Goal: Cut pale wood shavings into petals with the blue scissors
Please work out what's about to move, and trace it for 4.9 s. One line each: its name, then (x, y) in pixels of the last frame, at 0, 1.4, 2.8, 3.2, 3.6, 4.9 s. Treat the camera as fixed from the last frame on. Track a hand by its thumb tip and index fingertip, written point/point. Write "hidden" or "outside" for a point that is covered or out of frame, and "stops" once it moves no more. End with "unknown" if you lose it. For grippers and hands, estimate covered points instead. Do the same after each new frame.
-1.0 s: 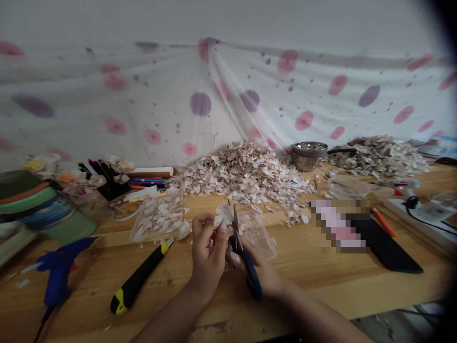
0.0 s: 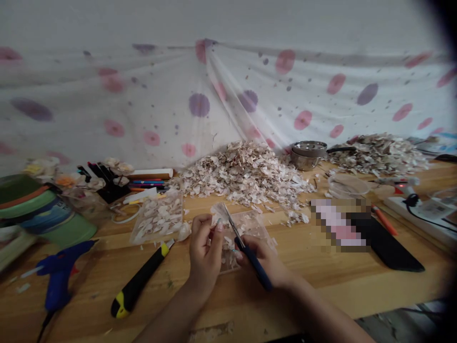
blue-handled scissors: (241, 243) (252, 241) (257, 243) (260, 245) (261, 246) (266, 250)
pale wood shaving: (219, 215) (222, 218) (221, 223) (222, 225) (222, 227) (223, 233)
left hand: (220, 225)/(224, 228) (222, 226)/(225, 232) (219, 230)/(224, 231) (219, 232)/(226, 229) (219, 232)/(226, 231) (220, 236)/(223, 233)
right hand: (230, 259)/(240, 257) (245, 260)/(258, 257) (254, 259)/(266, 261) (257, 261)/(270, 262) (259, 262)/(271, 263) (270, 267)/(280, 269)

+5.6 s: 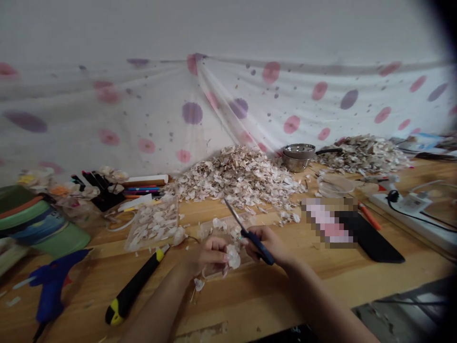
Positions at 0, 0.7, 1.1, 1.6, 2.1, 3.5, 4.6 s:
blue-handled scissors: (247, 232) (253, 225) (252, 225) (237, 237) (235, 241) (237, 241) (253, 241)
pale wood shaving: (233, 256) (239, 238) (236, 234) (211, 222) (217, 224) (219, 225) hidden
left hand: (230, 259)/(229, 263) (242, 245)/(240, 252) (235, 235)/(235, 246) (208, 226)/(213, 231) (216, 229)/(219, 232) (219, 230)/(223, 234) unknown
right hand: (239, 242)/(252, 252) (239, 234)/(247, 237) (237, 235)/(247, 237) (234, 256)/(231, 249) (230, 259)/(230, 253) (234, 254)/(231, 252) (252, 256)/(257, 255)

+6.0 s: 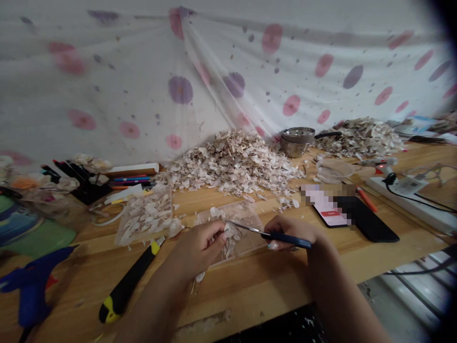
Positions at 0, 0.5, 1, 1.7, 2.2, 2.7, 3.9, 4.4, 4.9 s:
blue-handled scissors: (266, 234) (268, 238) (270, 241) (268, 238) (248, 231) (247, 219) (247, 216) (240, 221) (239, 227)
pale wood shaving: (228, 231) (229, 237) (229, 240) (228, 241) (238, 249) (234, 228) (234, 230) (233, 231) (233, 234)
left hand: (226, 235)/(223, 245) (226, 239)/(224, 250) (225, 243)/(223, 257) (225, 243)/(221, 257) (236, 249)/(232, 257) (238, 226)/(235, 231) (236, 231)/(237, 238) (232, 230)/(236, 235) (234, 235)/(240, 237)
right hand: (268, 250)/(278, 247) (272, 254)/(281, 251) (273, 258)/(284, 253) (270, 252)/(280, 250) (245, 250)/(252, 248) (237, 232)/(245, 234) (237, 225)/(238, 224) (237, 234)/(239, 235) (241, 237)/(248, 241)

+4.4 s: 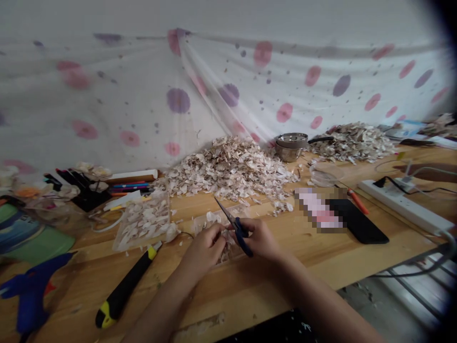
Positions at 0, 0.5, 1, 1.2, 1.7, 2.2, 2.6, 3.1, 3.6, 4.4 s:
blue-handled scissors: (234, 225) (233, 231) (233, 233) (235, 227) (237, 228) (227, 241) (227, 239) (228, 238) (231, 237) (235, 238)
pale wood shaving: (227, 235) (227, 238) (228, 239) (227, 236) (206, 218) (198, 220) (206, 221) stops
left hand: (226, 234)/(230, 239) (228, 238)/(234, 241) (227, 239)/(229, 247) (228, 237)/(229, 244) (208, 217)/(210, 223) (198, 220)/(202, 223) (206, 222)/(209, 227) (207, 224)/(210, 230) stops
right hand: (231, 237)/(233, 238) (235, 241)/(242, 244) (237, 243)/(244, 245) (236, 240)/(239, 242) (227, 242)/(238, 239) (221, 259)/(223, 252) (223, 256)/(223, 252) (224, 254)/(224, 251) (227, 255)/(233, 253) (232, 256)/(244, 252)

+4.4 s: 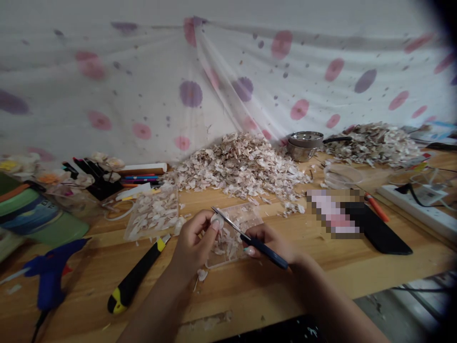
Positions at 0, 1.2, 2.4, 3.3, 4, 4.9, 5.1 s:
blue-handled scissors: (246, 237) (263, 208) (288, 200) (267, 206) (252, 221) (251, 227) (257, 218)
pale wood shaving: hidden hidden hidden (228, 188) hidden (240, 226) (241, 226)
left hand: (218, 220)/(219, 229) (150, 204)/(148, 212) (232, 185)/(233, 186) (235, 190)/(228, 190) (227, 232)/(237, 229) (244, 225)/(242, 228) (246, 229)/(244, 229)
right hand: (244, 256)/(254, 252) (255, 211)/(257, 224) (279, 198)/(272, 210) (257, 208)/(261, 222) (244, 230)/(252, 238) (243, 231)/(249, 232) (245, 226)/(251, 227)

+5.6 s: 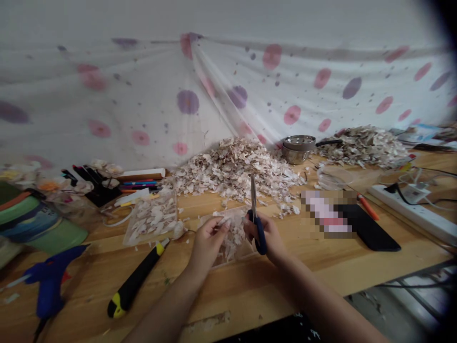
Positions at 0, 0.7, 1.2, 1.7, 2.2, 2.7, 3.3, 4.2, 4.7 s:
blue-handled scissors: (256, 215) (235, 236) (235, 237) (235, 237) (234, 236) (234, 234) (239, 234) (242, 233) (243, 234)
pale wood shaving: (226, 223) (202, 206) (218, 211) (215, 209) (212, 207) (208, 205) (209, 205) (209, 210) (210, 214)
left hand: (231, 222)/(229, 222) (204, 212)/(197, 205) (217, 216)/(211, 210) (215, 216)/(209, 209) (215, 214)/(209, 207) (213, 212)/(206, 206) (214, 213)/(209, 207) (215, 215)/(210, 209) (211, 214)/(210, 214)
right hand: (242, 221)/(247, 225) (228, 256)/(231, 246) (232, 251)/(232, 250) (231, 252)/(232, 252) (231, 252)/(233, 253) (230, 251)/(239, 252) (233, 248)/(248, 249) (239, 247)/(252, 250) (238, 248)/(252, 250)

